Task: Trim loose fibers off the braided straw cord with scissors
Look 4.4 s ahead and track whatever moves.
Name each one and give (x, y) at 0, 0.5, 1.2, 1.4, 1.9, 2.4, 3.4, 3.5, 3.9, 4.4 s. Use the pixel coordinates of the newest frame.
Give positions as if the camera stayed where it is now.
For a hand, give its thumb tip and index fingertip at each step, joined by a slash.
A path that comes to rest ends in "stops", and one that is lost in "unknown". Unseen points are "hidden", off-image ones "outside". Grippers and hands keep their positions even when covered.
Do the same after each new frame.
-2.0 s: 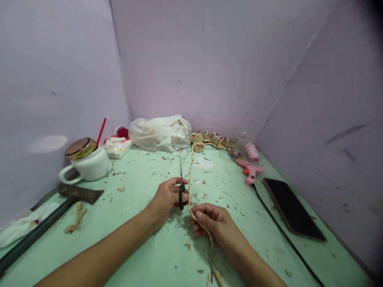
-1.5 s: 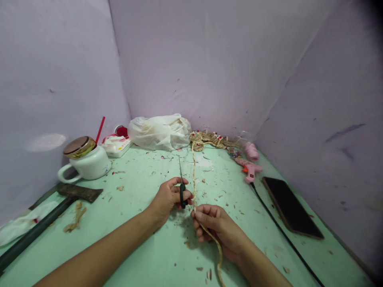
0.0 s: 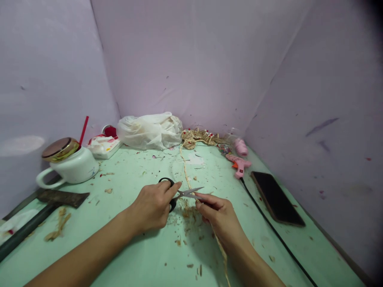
black-handled scissors: (180, 194) (178, 194) (169, 182) (173, 184) (175, 190) (185, 199) (157, 170) (155, 171) (157, 166) (161, 169)
braided straw cord: (197, 200) (194, 202) (190, 203) (187, 206) (182, 208) (189, 206) (170, 196) (170, 194) (169, 192) (169, 198)
left hand: (165, 203)/(180, 184) (161, 206)/(180, 187) (179, 191)/(175, 181) (182, 194)/(179, 183) (184, 200)/(180, 186) (192, 213)/(187, 198) (165, 175)/(160, 167) (165, 175)/(159, 169) (164, 174)/(163, 167) (172, 180)/(163, 168)
right hand: (196, 204)/(191, 195) (194, 205)/(190, 201) (188, 203)/(189, 209) (185, 208)/(186, 214) (181, 215)/(181, 217) (190, 196)/(187, 197) (177, 219)/(174, 217) (179, 217)/(175, 213) (178, 220)/(171, 215) (179, 212)/(170, 210)

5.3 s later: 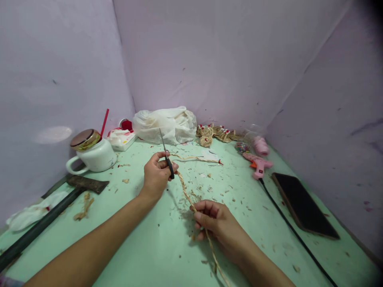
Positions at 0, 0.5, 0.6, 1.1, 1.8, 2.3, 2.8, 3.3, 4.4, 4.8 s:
black-handled scissors: (167, 158) (172, 161) (175, 165) (181, 170) (184, 172) (192, 181) (199, 191) (199, 190) (170, 159) (181, 167)
braided straw cord: (184, 190) (188, 187) (189, 189) (191, 191) (195, 194) (214, 184) (217, 186) (218, 188) (182, 188) (190, 191)
left hand: (179, 164)/(170, 155) (184, 168)/(175, 160) (188, 171)/(178, 162) (189, 179)/(182, 168) (194, 182)/(186, 172) (191, 194)/(193, 179) (192, 204)/(199, 180) (182, 205)/(197, 182) (178, 169)/(175, 158) (189, 180)/(185, 166)
right hand: (191, 214)/(192, 212) (192, 212)/(192, 200) (190, 205)/(191, 199) (192, 208)/(194, 209) (200, 201)/(196, 200) (216, 191)/(213, 188) (217, 192)/(213, 189) (217, 193)/(214, 191) (191, 231)/(195, 228) (199, 207)/(189, 209)

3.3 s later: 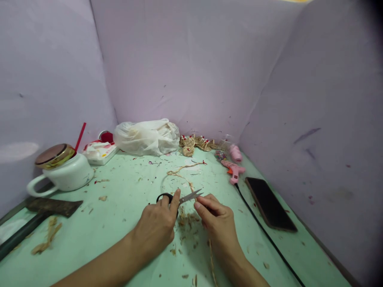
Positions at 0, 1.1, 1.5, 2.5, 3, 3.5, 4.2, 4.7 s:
black-handled scissors: (180, 201) (147, 172) (157, 179) (148, 175) (144, 173) (161, 188) (155, 184) (163, 189)
braided straw cord: (196, 198) (162, 201) (169, 203) (167, 202) (171, 210) (175, 217) (174, 218) (178, 215)
left hand: (164, 218)/(179, 192) (158, 182)/(156, 171) (169, 192)/(166, 178) (163, 182)/(157, 172) (157, 178)/(151, 169) (174, 198)/(169, 186) (170, 191)/(164, 179) (176, 200)/(173, 187)
right hand: (195, 202)/(192, 200) (170, 245)/(175, 241) (177, 219)/(169, 222) (168, 238)/(174, 238) (180, 230)/(172, 233) (177, 226)/(172, 221) (171, 238)/(178, 236) (176, 218)/(180, 226)

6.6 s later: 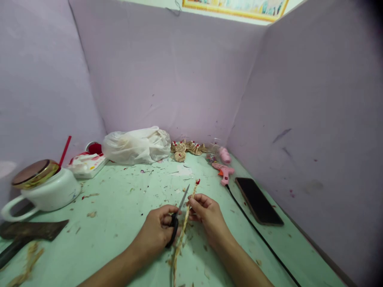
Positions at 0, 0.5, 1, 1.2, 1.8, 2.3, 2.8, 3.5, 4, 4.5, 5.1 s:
black-handled scissors: (178, 214) (132, 188) (128, 186) (127, 186) (119, 191) stops
braided straw cord: (183, 231) (194, 233) (191, 235) (189, 238) (180, 251) (177, 250) (175, 240) (164, 229) (172, 223) (167, 222) (167, 220)
left hand: (181, 231)/(183, 215) (127, 197)/(128, 197) (125, 193)/(126, 192) (128, 191)/(125, 193) (175, 209)/(170, 221) (169, 201)/(163, 217) (163, 198)/(154, 218) (151, 183)/(145, 198) (171, 205)/(163, 219) (163, 197)/(156, 211) (160, 191)/(157, 202)
right hand: (189, 197)/(189, 201) (188, 202)/(185, 204) (184, 206)/(180, 205) (182, 207)/(179, 207) (167, 221)/(173, 230) (162, 228)/(172, 239) (165, 229)/(169, 240) (160, 234)/(160, 243) (165, 227)/(165, 233) (168, 225)/(169, 238) (168, 226)/(165, 232)

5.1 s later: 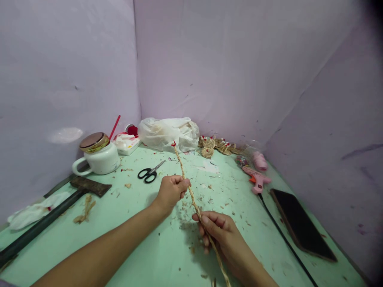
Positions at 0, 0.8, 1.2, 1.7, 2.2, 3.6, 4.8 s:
braided straw cord: (196, 210) (200, 217) (195, 206) (200, 210) (200, 210) (201, 214) (197, 209)
left hand: (191, 180)/(186, 190) (204, 204)/(196, 211) (194, 186)/(184, 193) (196, 185)/(192, 198) (196, 185)/(198, 204) (204, 201)/(195, 210) (202, 199)/(195, 205)
right hand: (199, 215)/(193, 220) (198, 221)/(197, 234) (198, 217)/(191, 224) (200, 215)/(196, 224) (199, 214)/(195, 223) (199, 218)/(193, 222) (202, 217)/(194, 217)

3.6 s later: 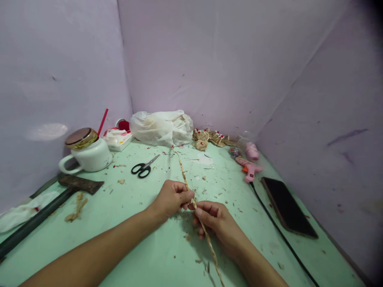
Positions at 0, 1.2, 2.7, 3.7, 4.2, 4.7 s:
braided straw cord: (194, 205) (191, 201) (193, 201) (190, 198) stops
left hand: (197, 193)/(189, 202) (195, 190)/(189, 197) (195, 189)/(190, 193) (189, 181)/(187, 190) (196, 195)/(189, 200) (195, 190)/(185, 196)
right hand: (192, 209)/(187, 213) (195, 207)/(188, 208) (193, 212)/(191, 213) (195, 210)/(195, 213) (190, 216)/(193, 225) (192, 216)/(192, 215)

